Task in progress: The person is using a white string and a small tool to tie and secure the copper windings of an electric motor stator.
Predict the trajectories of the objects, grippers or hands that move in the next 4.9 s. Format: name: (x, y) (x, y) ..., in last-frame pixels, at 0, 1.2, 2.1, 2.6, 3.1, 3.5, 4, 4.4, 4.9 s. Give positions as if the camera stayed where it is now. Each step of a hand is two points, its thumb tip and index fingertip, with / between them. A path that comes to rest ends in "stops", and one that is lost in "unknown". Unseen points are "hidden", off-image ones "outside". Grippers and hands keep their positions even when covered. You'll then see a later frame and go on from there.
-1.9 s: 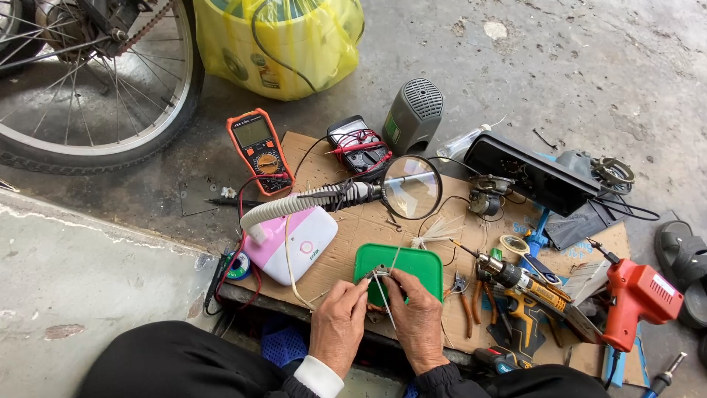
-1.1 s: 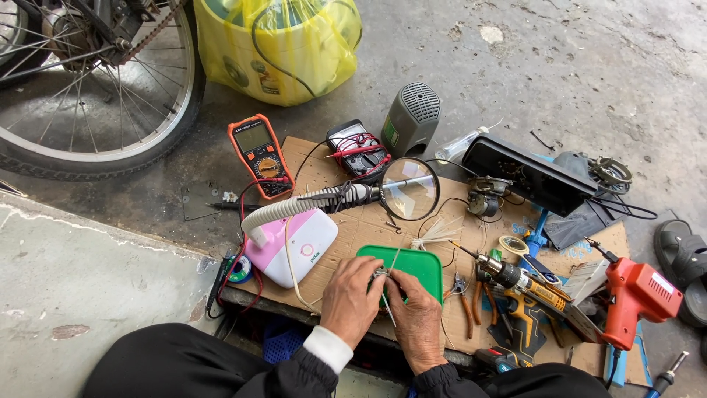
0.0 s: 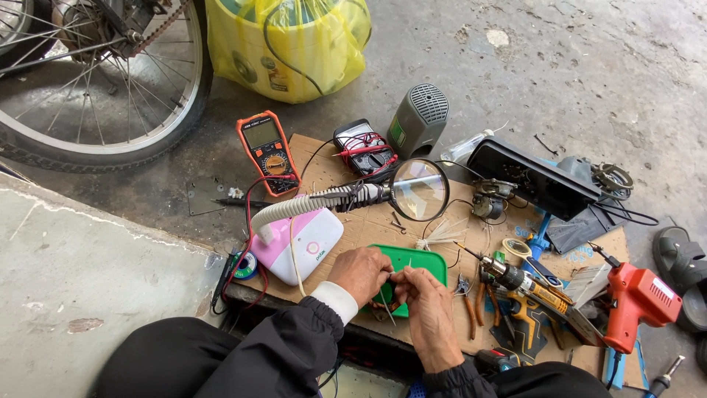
motor stator with copper windings: (386, 296) (395, 284) stops
white zip tie: (388, 305) (397, 268) (400, 298) (399, 298) (399, 302) (398, 299) (398, 296) stops
left hand: (384, 273)/(386, 274) (395, 273)/(390, 268) (391, 269)/(394, 267) (392, 271)/(395, 270) (401, 277)/(404, 266) (402, 276)/(397, 280) (400, 279)/(401, 277) (381, 269)/(393, 260) (387, 281)/(390, 269)
right hand: (406, 268)/(402, 279) (406, 244)/(403, 256) (405, 236)/(408, 247) (402, 234)/(402, 245) (404, 248)/(404, 265) (402, 267)/(408, 281) (396, 268)/(406, 289) (417, 280)/(416, 264) (406, 278)/(411, 275)

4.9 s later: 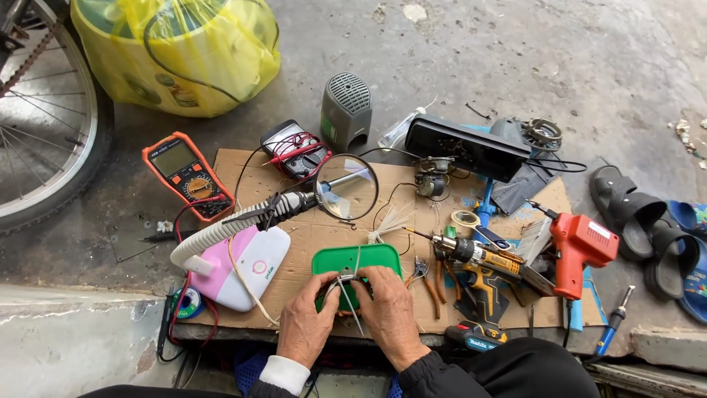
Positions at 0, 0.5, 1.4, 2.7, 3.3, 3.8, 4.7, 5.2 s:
white zip tie: (349, 301) (346, 303) (349, 285) (345, 298) (346, 296) (347, 296) (359, 268) (359, 269)
left hand: (335, 291)/(337, 277) (334, 290)/(334, 275) (346, 286)/(347, 276) (330, 298)/(317, 289) (333, 298)/(331, 295) (333, 297)/(331, 294) (337, 261)/(339, 263) (341, 266)/(337, 262)
right hand: (354, 283)/(358, 280) (351, 286)/(350, 273) (354, 283)/(351, 271) (349, 280)/(348, 270) (351, 280)/(348, 270) (348, 280)/(348, 270) (365, 280)/(360, 295) (365, 274)/(369, 299)

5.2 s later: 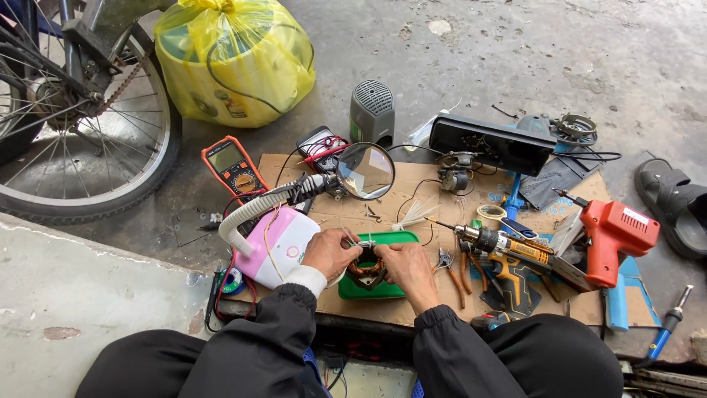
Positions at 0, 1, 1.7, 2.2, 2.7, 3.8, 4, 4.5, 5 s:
motor stator with copper windings: (368, 265) (367, 266) (367, 265) (367, 261) (366, 262) (366, 260) (366, 258) (363, 257) (358, 253)
white zip tie: (370, 241) (372, 240) (378, 241) (375, 250) (372, 252) (362, 253) (362, 253) (360, 260) (365, 264)
left hand: (360, 249)/(357, 247) (362, 248)/(361, 248) (360, 252)/(363, 243) (357, 259)/(361, 247) (361, 253)/(360, 245) (356, 255)/(356, 246) (356, 253)/(358, 244) (354, 265)/(349, 253) (350, 255)/(349, 247)
right hand: (377, 248)/(381, 270) (377, 255)/(380, 251) (378, 254)/(375, 245) (379, 262)/(375, 246) (371, 260)/(374, 248) (370, 258)/(367, 249) (370, 258)/(366, 248) (371, 252)/(374, 231) (365, 258)/(360, 250)

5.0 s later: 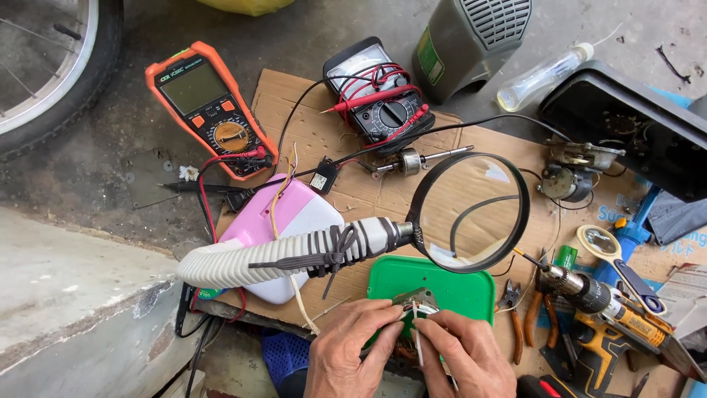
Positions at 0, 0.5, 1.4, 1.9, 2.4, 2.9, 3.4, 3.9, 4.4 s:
motor stator with copper windings: (413, 323) (408, 323) (411, 329) (406, 334) (409, 335) (418, 330) (403, 328) (399, 301) (396, 280)
bundle of white zip ties: (497, 231) (497, 231) (497, 231) (497, 231) (497, 231) (497, 231) (475, 241) (453, 228) (575, 227)
white zip tie: (416, 328) (419, 311) (421, 310) (420, 302) (426, 275) (426, 275) (426, 275) (426, 275) hidden
left hand: (398, 323)/(399, 309) (400, 316)/(399, 303) (406, 311)/(404, 301) (406, 308)/(404, 308) (407, 314)/(404, 306) (421, 315)/(425, 298) (406, 310)/(412, 296) unknown
right hand: (421, 331)/(417, 319) (425, 318)/(422, 312) (414, 340)/(415, 336) (411, 295)/(414, 296) (424, 309)/(440, 278) (521, 352)/(509, 331) (491, 245)/(486, 241) (464, 218)/(463, 223) (575, 250)/(583, 242)

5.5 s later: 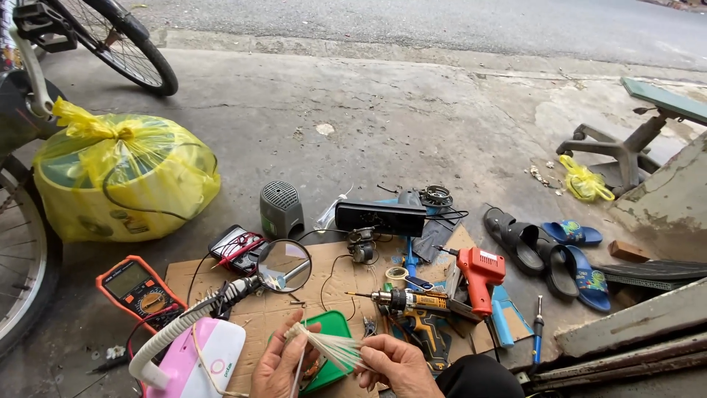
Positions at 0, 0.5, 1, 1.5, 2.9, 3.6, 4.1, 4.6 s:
bundle of white zip ties: (327, 345) (330, 353) (328, 368) (329, 358) (323, 337) (325, 342) stops
left hand: (303, 335)/(302, 314) (320, 343)/(314, 324) (316, 356)/(315, 317) (318, 347)/(306, 323) (301, 341)/(288, 312) (308, 342)/(291, 313) (309, 342)/(293, 315) (308, 343)/(291, 319)
right hand: (365, 350)/(357, 348) (370, 361)/(366, 349) (374, 361)/(370, 364) (356, 365)/(355, 365) (399, 331)/(393, 325) (368, 357)/(364, 360) (366, 359)/(362, 357) (357, 361)/(350, 358)

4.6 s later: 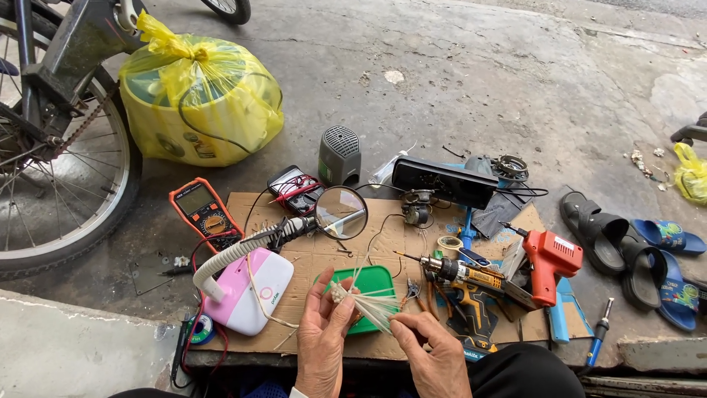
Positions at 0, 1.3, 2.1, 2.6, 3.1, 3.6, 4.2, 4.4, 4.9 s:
bundle of white zip ties: (363, 303) (377, 309) (369, 304) (370, 320) (356, 324) stops
white zip tie: hidden hidden hidden (381, 304) (453, 291) (363, 298) (365, 296) (364, 301) (354, 311)
left hand: (348, 298)/(333, 271) (367, 305)/(353, 273) (372, 315)/(371, 284) (372, 326)/(375, 290) (360, 331)/(358, 296) (361, 331)/(360, 301) stops
right hand: (394, 325)/(387, 321) (389, 315)/(382, 306) (402, 313)/(398, 301) (387, 299)/(384, 300) (462, 264)/(458, 268) (370, 301)/(362, 293) (373, 305)/(365, 281) (371, 308)/(364, 282) (363, 317)/(354, 300)

